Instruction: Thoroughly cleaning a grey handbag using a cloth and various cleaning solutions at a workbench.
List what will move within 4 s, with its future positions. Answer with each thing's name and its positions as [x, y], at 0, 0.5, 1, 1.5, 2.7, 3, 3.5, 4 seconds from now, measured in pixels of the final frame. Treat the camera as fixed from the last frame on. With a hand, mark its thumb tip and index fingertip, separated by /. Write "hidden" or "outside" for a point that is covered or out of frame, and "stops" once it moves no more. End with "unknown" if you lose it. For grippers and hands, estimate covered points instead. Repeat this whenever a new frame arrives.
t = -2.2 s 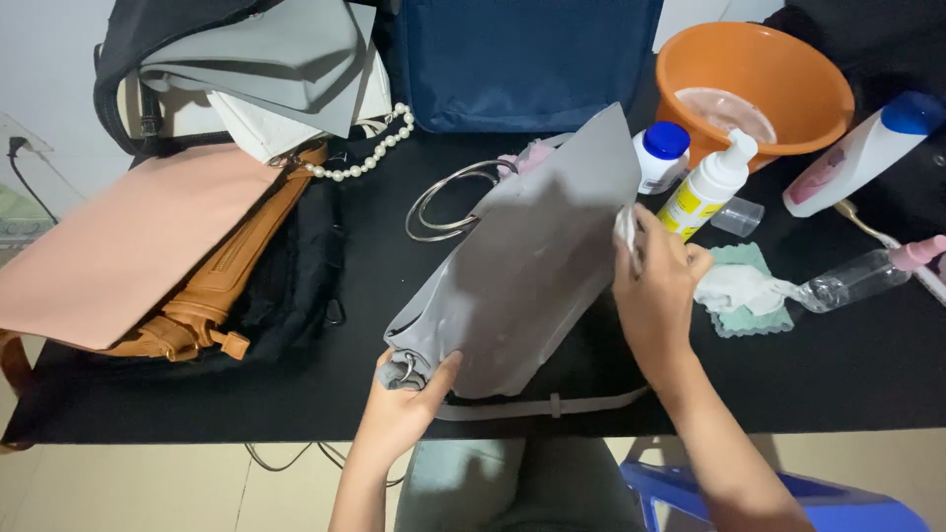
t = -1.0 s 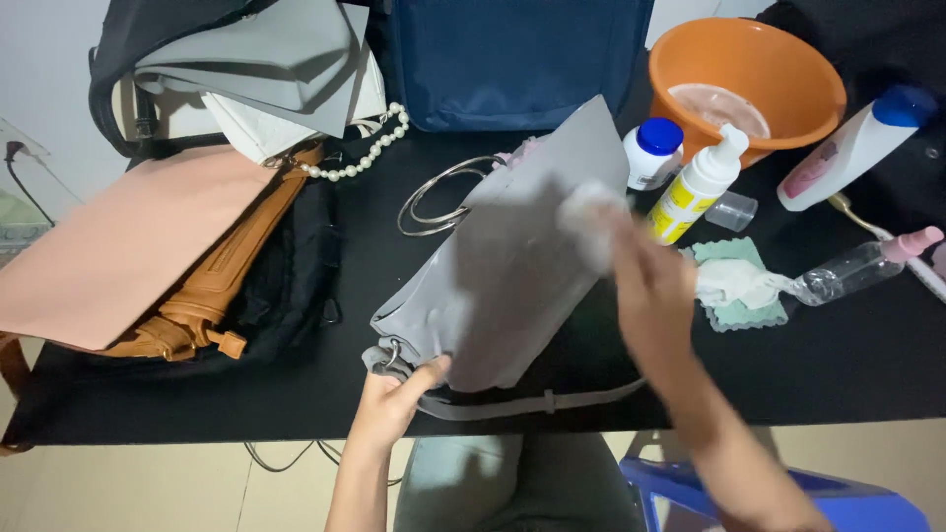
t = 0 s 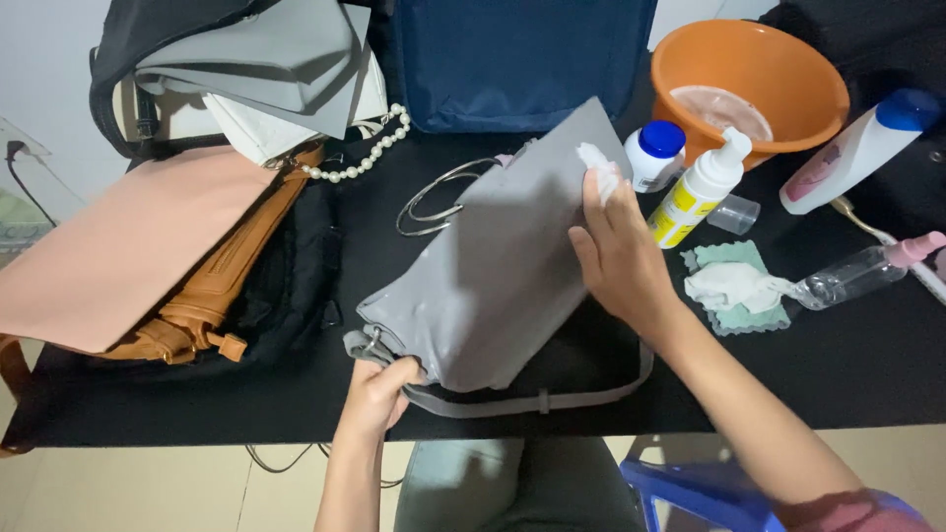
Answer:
small white wipe: [600, 168] [588, 156] [424, 260] [485, 223] [591, 196] [546, 203] [479, 252] [460, 262]
left hand: [421, 375]/[421, 338] [427, 372]/[409, 368] [422, 363]/[430, 332] [424, 366]/[429, 321] [458, 339]/[458, 308] [445, 336]/[450, 306] [436, 335]/[437, 302] [436, 326]/[432, 286]
right hand: [566, 242]/[575, 186] [568, 212]/[565, 165] [438, 351]/[409, 283] [512, 307]/[487, 237] [548, 258]/[553, 214] [529, 274]/[530, 213] [515, 319]/[468, 261] [460, 349]/[437, 273]

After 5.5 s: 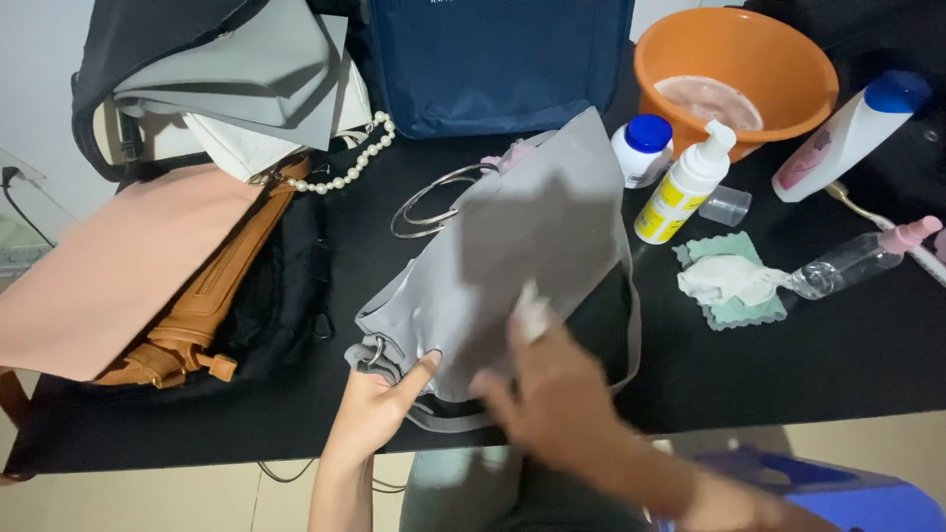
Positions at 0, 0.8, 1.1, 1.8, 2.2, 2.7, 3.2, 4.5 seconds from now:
grey handbag with ring handles: [500, 260] [502, 266] [507, 272] [500, 270] [500, 271] [485, 264] [493, 255] [480, 257]
small white wipe: [531, 310] [583, 257] [565, 295] [480, 377] [567, 294] [528, 238] [461, 290] [457, 307]
left hand: [435, 353]/[429, 316] [433, 360]/[436, 341] [439, 364]/[438, 325] [437, 360]/[439, 327] [438, 364]/[441, 333] [435, 354]/[433, 314] [429, 347]/[426, 310] [406, 345]/[381, 366]
right hand: [481, 378]/[515, 313] [530, 310]/[571, 255] [501, 357]/[557, 288] [402, 496]/[462, 381] [508, 319]/[565, 286] [495, 308]/[504, 236] [442, 387]/[441, 288] [484, 397]/[442, 330]

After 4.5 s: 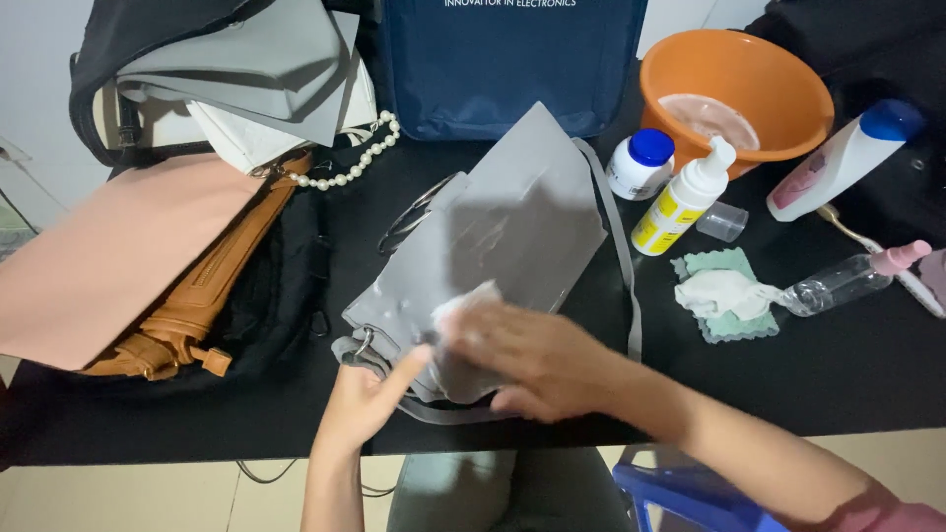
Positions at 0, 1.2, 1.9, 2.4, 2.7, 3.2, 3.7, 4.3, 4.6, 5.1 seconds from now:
grey handbag with ring handles: [485, 260] [515, 269] [506, 261] [502, 266] [476, 265] [458, 258] stops
small white wipe: [464, 309] [479, 246] [450, 294] [475, 375] [908, 292] [705, 66] [654, 99] [651, 102] stops
left hand: [407, 346]/[380, 366] [426, 346]/[422, 300] [428, 343]/[426, 311] [429, 329]/[403, 266] [407, 326]/[382, 282] [384, 330]/[362, 290] [383, 330]/[360, 292] [382, 330]/[358, 293] [380, 330]/[354, 291] [377, 328]/[346, 294]
right hand: [489, 401]/[448, 332] [485, 309]/[467, 249] [455, 386]/[419, 312] [498, 420]/[454, 390] [888, 237]/[855, 214] [726, 38]/[727, 23] [672, 86]/[676, 87] [641, 118]/[663, 106] [699, 77]/[718, 88] [717, 39]/[717, 49]

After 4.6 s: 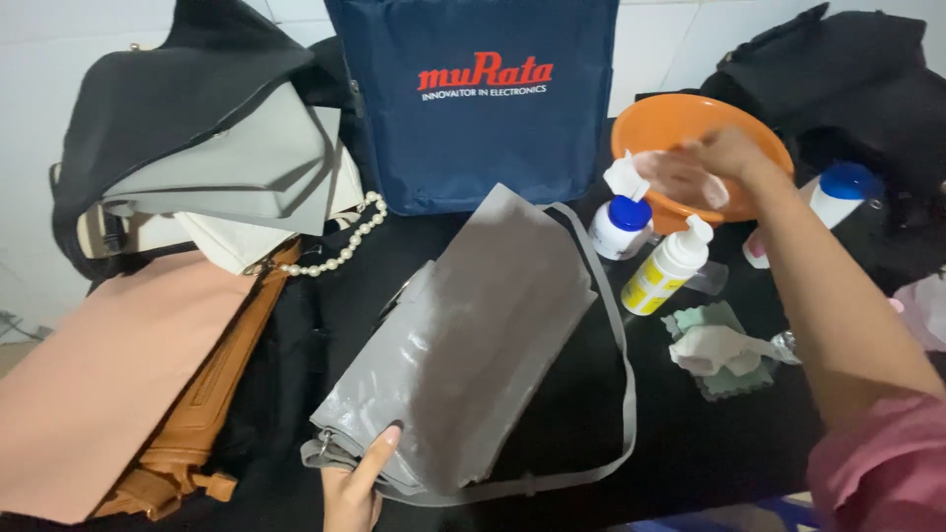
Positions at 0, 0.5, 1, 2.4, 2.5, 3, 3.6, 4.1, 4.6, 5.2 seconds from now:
crumpled white wipe: [718, 350] [718, 350] [718, 350] [718, 350] [718, 350] [708, 358] [746, 384] [746, 394] [729, 438] [729, 438]
green scalloped cloth: [718, 352] [718, 352] [718, 352] [718, 352] [718, 352] [718, 352] [718, 352] [718, 352] [690, 337] [667, 376]
left hand: [391, 431]/[360, 386] [388, 430]/[352, 391] [390, 431]/[350, 392] [400, 443]/[366, 392] [404, 443]/[369, 391] [404, 443]/[372, 392] [408, 447]/[369, 395] [406, 446]/[368, 392] [401, 443]/[371, 389] [395, 448]/[370, 387]
right hand: [669, 144]/[686, 148] [682, 114]/[682, 122] [669, 192]/[675, 200] [724, 269]/[728, 245] [679, 324]/[696, 290] [685, 351]/[704, 305] [743, 361]/[756, 318] [827, 355]/[799, 337] [712, 341]/[717, 330] [695, 342]/[682, 335]

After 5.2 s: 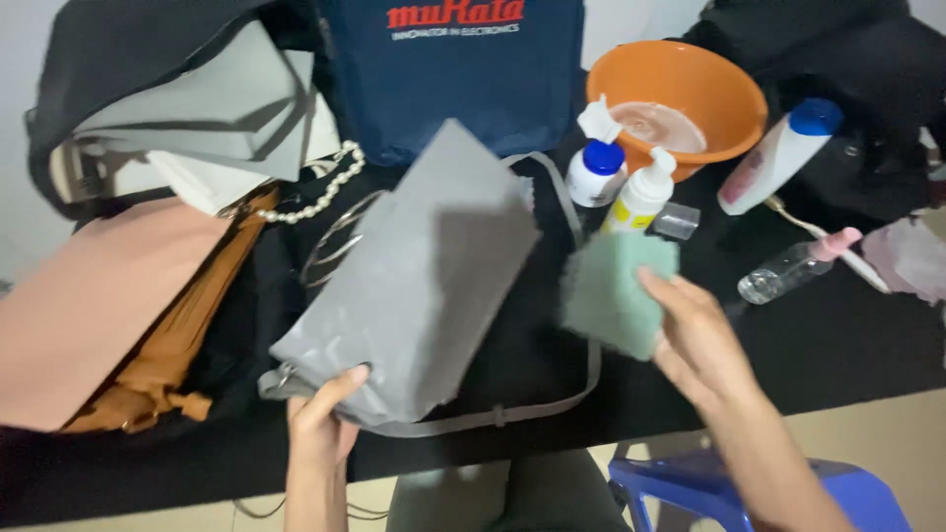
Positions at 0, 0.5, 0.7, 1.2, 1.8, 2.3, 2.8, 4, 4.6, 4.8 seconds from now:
grey handbag with ring handles: [411, 278] [448, 280] [449, 281] [458, 292] [486, 320] [497, 322] [458, 287] [466, 289] stops
green scalloped cloth: [618, 293] [335, 332] [344, 345] [402, 411] [457, 422] [563, 341] [649, 277] [426, 291] [468, 336] [482, 348]
left hand: [359, 370]/[337, 317] [373, 381]/[362, 320] [371, 385]/[363, 320] [368, 381]/[366, 305] [403, 396]/[415, 349] [412, 398]/[426, 374] [378, 362]/[372, 319] stops
right hand: [649, 265]/[639, 260] [349, 377]/[290, 350] [369, 387]/[317, 364] [431, 433]/[385, 425] [487, 429]/[441, 426] [587, 335]/[559, 335] [686, 241]/[688, 262] [427, 345]/[376, 322] [474, 386]/[428, 362] [492, 396]/[448, 373]

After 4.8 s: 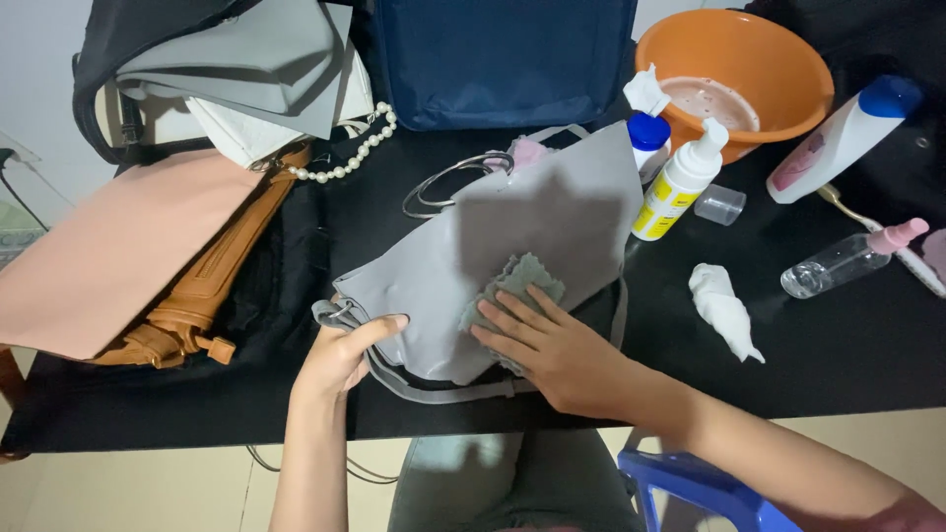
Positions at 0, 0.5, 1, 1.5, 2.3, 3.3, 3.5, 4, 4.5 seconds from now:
grey handbag with ring handles: [500, 251] [495, 252] [489, 257] [497, 265] [495, 260] [472, 278] [474, 278] [472, 275] [470, 270]
green scalloped cloth: [511, 307] [585, 288] [518, 178] [538, 208] [568, 281] [586, 173] [591, 184] [600, 204] [601, 252]
left hand: [407, 315]/[399, 275] [405, 314]/[398, 271] [416, 314]/[404, 290] [411, 322]/[405, 319] [417, 313]/[415, 304] [384, 308]/[377, 313] [381, 311]/[381, 319] [380, 317]/[378, 314] [379, 318]/[379, 303]
right hand: [515, 362]/[472, 335] [587, 261]/[567, 253] [493, 236]/[471, 179] [531, 258]/[502, 210] [569, 332]/[539, 293] [579, 214]/[542, 164] [575, 226]/[551, 180] [585, 255]/[560, 207] [595, 293]/[574, 248]

